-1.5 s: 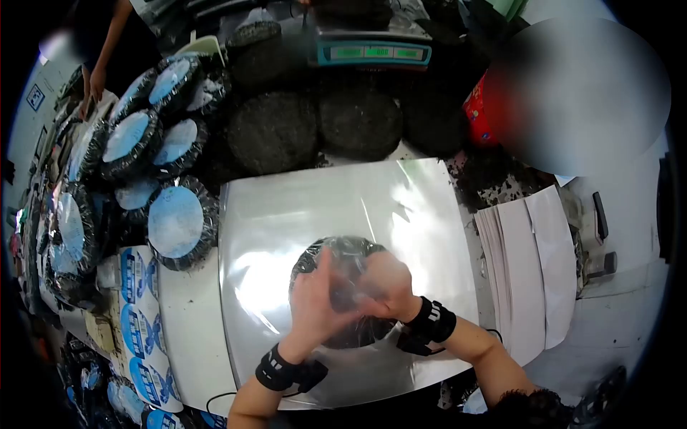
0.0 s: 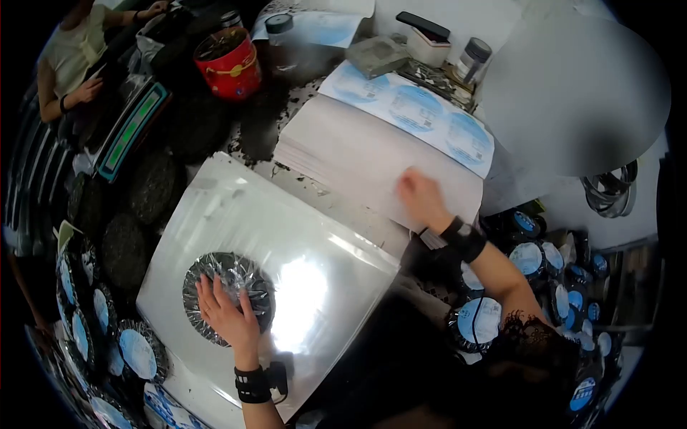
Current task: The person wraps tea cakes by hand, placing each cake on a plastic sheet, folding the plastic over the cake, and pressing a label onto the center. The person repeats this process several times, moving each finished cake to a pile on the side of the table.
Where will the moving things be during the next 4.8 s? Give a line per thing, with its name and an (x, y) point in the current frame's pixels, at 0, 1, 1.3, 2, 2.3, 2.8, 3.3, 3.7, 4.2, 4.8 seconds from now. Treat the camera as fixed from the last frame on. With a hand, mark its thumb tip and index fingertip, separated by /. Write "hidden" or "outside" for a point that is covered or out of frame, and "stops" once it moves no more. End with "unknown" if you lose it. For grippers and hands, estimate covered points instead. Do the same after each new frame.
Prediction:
plastic-wrapped dark tea cake: (229, 298) (216, 306) (206, 301) (201, 336) (93, 368) hidden hidden hidden hidden hidden
round blue label: (467, 139) (194, 297) (196, 301) (188, 340) (90, 371) hidden hidden hidden hidden hidden
dark round tea cake: hidden hidden hidden hidden (113, 241) (122, 254) (218, 306) (221, 311) (222, 314) (216, 315)
left hand: (241, 290)/(216, 277) (247, 295)/(214, 281) (242, 306)/(203, 286) (176, 360)/(184, 354) (100, 402)/(100, 392) (184, 375)/(180, 364) (222, 320)/(185, 321) (265, 410)/(258, 407) (268, 345)/(206, 337) (258, 335)/(217, 320)
right hand: (396, 185)/(402, 180) (236, 300)/(208, 274) (204, 293)/(190, 267) (179, 263)/(168, 247) (157, 247)/(120, 233) (159, 264)/(132, 254) (235, 289)/(224, 251) (245, 347)/(203, 311) (238, 342)/(208, 312) (252, 328)/(223, 302)

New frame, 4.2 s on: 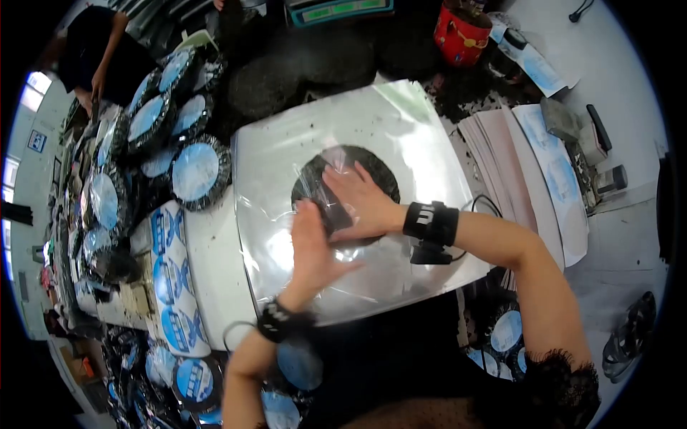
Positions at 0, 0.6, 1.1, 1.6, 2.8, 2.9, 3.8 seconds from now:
dark round tea cake: (346, 196) (343, 193) (345, 187) (339, 186) (365, 197) (365, 198) (352, 192)
clear plastic sheet: (343, 204) (345, 210) (343, 204) (354, 211) (333, 210) (333, 209) (357, 212)
round blue label: (559, 169) (559, 169) (559, 169) (559, 169) (564, 168) (574, 182) (346, 195)
left hand: (358, 253)/(317, 202) (362, 237)/(336, 198) (360, 215)/(328, 166) (349, 200)/(344, 168) (373, 213)/(357, 173) (371, 214)/(357, 173) (303, 198)/(299, 170)
right hand: (332, 231)/(327, 185) (357, 229)/(352, 189) (332, 195)/(335, 165) (350, 157)/(360, 138) (565, 182)/(568, 182) (587, 204)/(588, 199) (333, 219)/(324, 176)

